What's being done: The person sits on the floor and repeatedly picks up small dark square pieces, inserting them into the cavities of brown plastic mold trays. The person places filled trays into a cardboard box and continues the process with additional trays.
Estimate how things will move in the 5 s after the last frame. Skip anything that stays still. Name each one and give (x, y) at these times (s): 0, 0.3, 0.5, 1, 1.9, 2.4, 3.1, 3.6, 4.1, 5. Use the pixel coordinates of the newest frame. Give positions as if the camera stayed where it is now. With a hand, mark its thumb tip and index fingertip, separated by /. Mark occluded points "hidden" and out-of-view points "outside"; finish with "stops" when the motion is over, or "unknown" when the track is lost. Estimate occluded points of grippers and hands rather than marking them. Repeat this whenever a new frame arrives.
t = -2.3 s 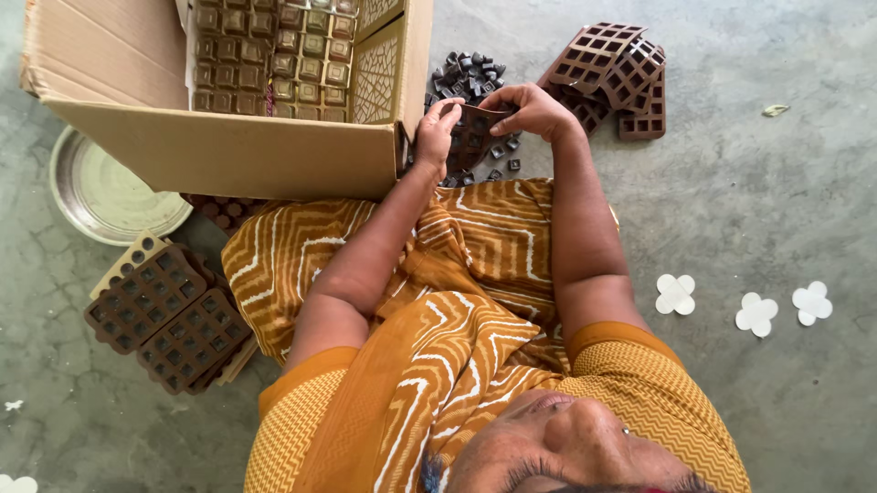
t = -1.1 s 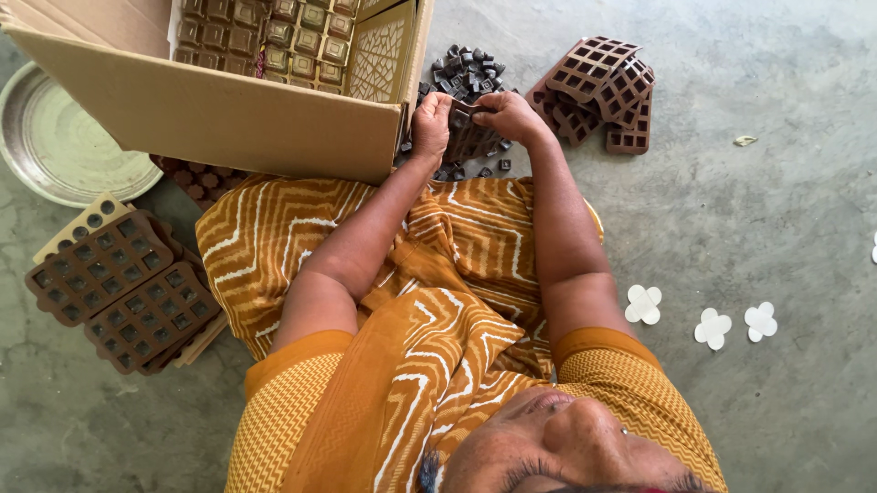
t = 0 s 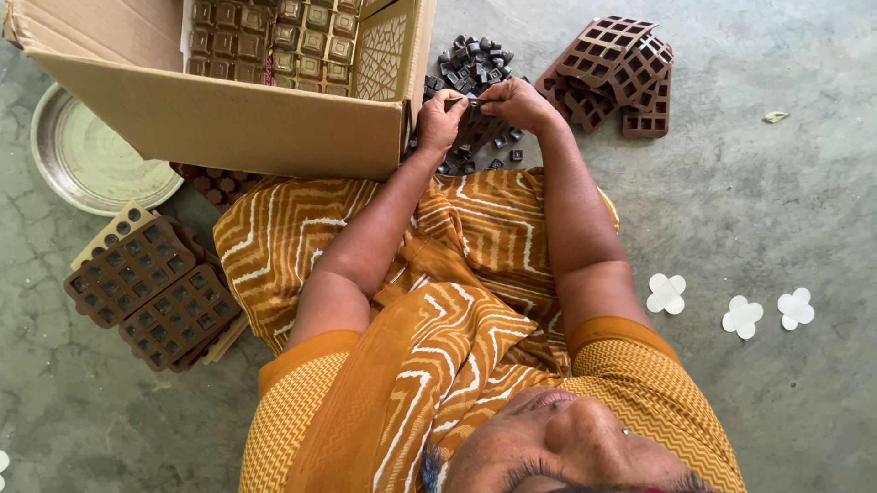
brown silicone mold tray with square cavities: (474, 125) (471, 130) (472, 132) (474, 125) (480, 121) (479, 126) (489, 109) (485, 101) (476, 102) (475, 96)
left hand: (467, 99)/(464, 101) (460, 97)/(462, 99) (459, 98)/(462, 99) (468, 99)/(466, 98) (461, 97)/(457, 93) (455, 91)/(452, 89) (462, 80)/(456, 73) (461, 86)/(460, 72) (475, 103)/(465, 84) (474, 98)/(465, 79)
right hand: (484, 111)/(478, 106) (481, 115)/(478, 113) (480, 114)/(475, 113) (484, 110)/(479, 103) (490, 105)/(484, 99) (491, 109)/(482, 104) (493, 99)/(486, 83) (497, 99)/(499, 81) (483, 104)/(482, 85) (481, 99)/(480, 79)

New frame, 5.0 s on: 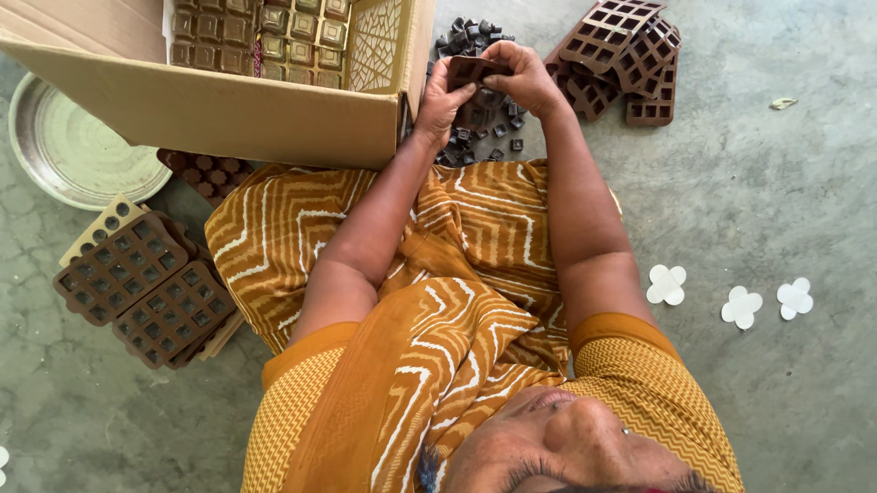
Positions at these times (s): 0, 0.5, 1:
brown silicone mold tray with square cavities: (477, 81) (476, 64) (492, 61)
left hand: (475, 83)/(466, 63) (472, 67)/(461, 46) (469, 59)/(473, 54)
right hand: (483, 84)/(482, 63) (485, 97)/(479, 42) (501, 55)/(505, 42)

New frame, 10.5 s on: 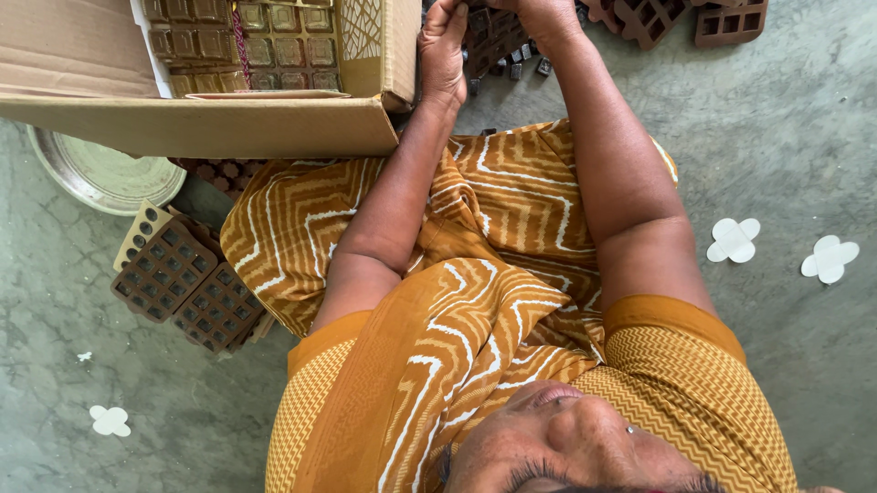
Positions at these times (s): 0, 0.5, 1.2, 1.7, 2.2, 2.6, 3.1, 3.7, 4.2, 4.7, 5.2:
brown silicone mold tray with square cavities: (489, 27) (488, 26) (490, 27) (500, 11) (497, 16) (499, 4) outside outside outside outside outside
left hand: (463, 9)/(464, 0) (463, 7)/outside (465, 7)/outside (474, 8)/outside (467, 25)/(466, 4) (473, 14)/outside outside outside outside outside outside

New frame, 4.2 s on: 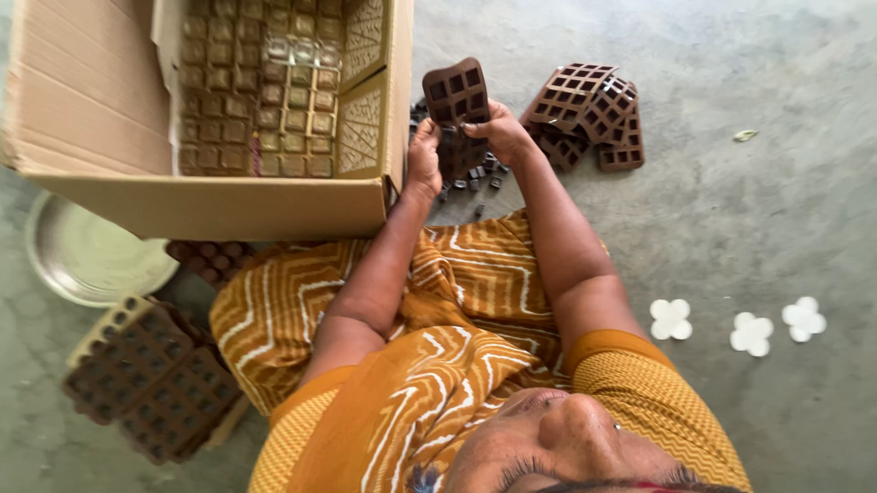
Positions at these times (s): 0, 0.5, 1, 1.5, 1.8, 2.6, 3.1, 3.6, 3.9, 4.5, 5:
brown silicone mold tray with square cavities: (459, 116) (462, 116) (458, 123) (473, 118) (471, 136) (473, 131) (475, 132) (476, 127) (473, 129) (479, 131) (471, 126)
left hand: (439, 124)/(447, 122) (442, 122)/(448, 117) (435, 123)/(437, 119) (442, 125)/(441, 116) (464, 140)/(456, 130) (464, 148)/(453, 132) (452, 140)/(458, 135) (447, 142)/(464, 134) (445, 140)/(462, 134) (448, 141)/(456, 133) (449, 141)/(453, 134)
right hand: (465, 129)/(463, 109) (468, 129)/(464, 112) (471, 132)/(466, 115) (484, 126)/(479, 102) (494, 146)/(481, 127) (486, 141)/(483, 131) (486, 140)/(481, 125) (488, 145)/(480, 130) (488, 154)/(475, 135) (493, 148)/(486, 129) (485, 139)/(482, 118)

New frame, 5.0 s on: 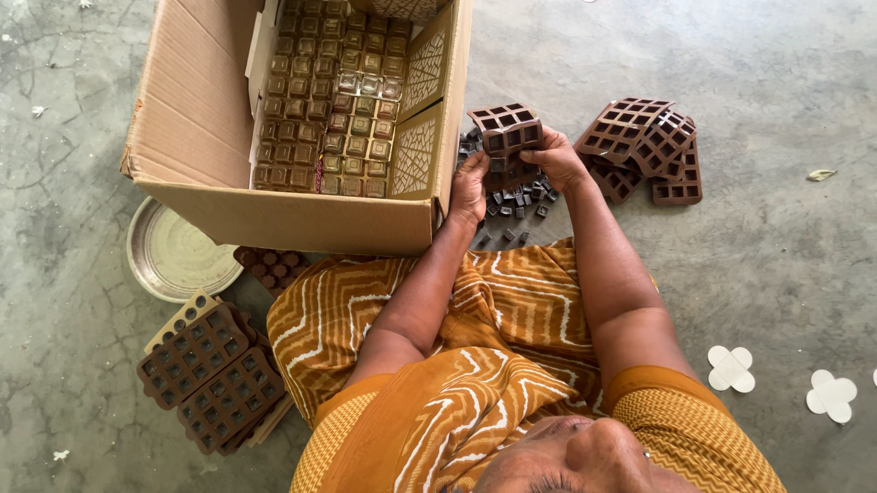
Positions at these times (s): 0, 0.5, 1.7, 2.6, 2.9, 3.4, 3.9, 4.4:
right hand: (521, 154)/(520, 134) (521, 149)/(516, 136) (533, 146)/(517, 131) (515, 151)/(517, 134) (515, 156)/(512, 142) (521, 148)/(516, 144) (522, 150)/(516, 129) (534, 133)/(513, 130)

